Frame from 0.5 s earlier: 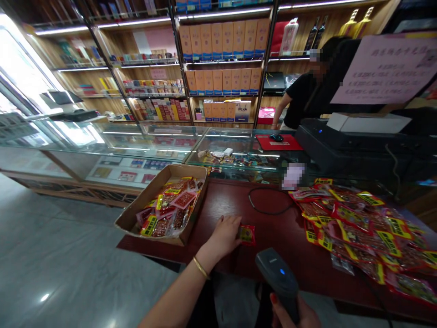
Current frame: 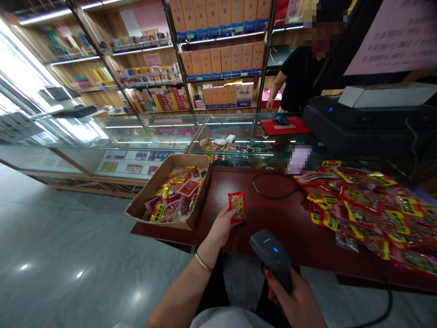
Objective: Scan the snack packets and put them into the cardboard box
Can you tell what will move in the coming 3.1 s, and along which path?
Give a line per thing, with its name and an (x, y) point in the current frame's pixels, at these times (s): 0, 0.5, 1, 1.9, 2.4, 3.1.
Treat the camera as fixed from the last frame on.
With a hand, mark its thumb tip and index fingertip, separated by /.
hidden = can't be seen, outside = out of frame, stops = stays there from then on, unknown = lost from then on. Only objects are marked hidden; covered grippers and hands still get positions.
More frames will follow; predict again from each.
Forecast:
small red snack packet: (237, 207) (238, 206) (238, 215) (212, 202) (193, 189) hidden
black handheld barcode scanner: (272, 254) (274, 255) (274, 267) (291, 300) (299, 301) outside
left hand: (238, 209)/(239, 203) (238, 209)/(239, 203) (240, 217)/(240, 210) (211, 209)/(212, 198) (195, 191)/(196, 180) (321, 235)/(335, 233)
right hand: (266, 271)/(268, 282) (269, 274)/(271, 284) (268, 289)/(270, 297) outside outside outside

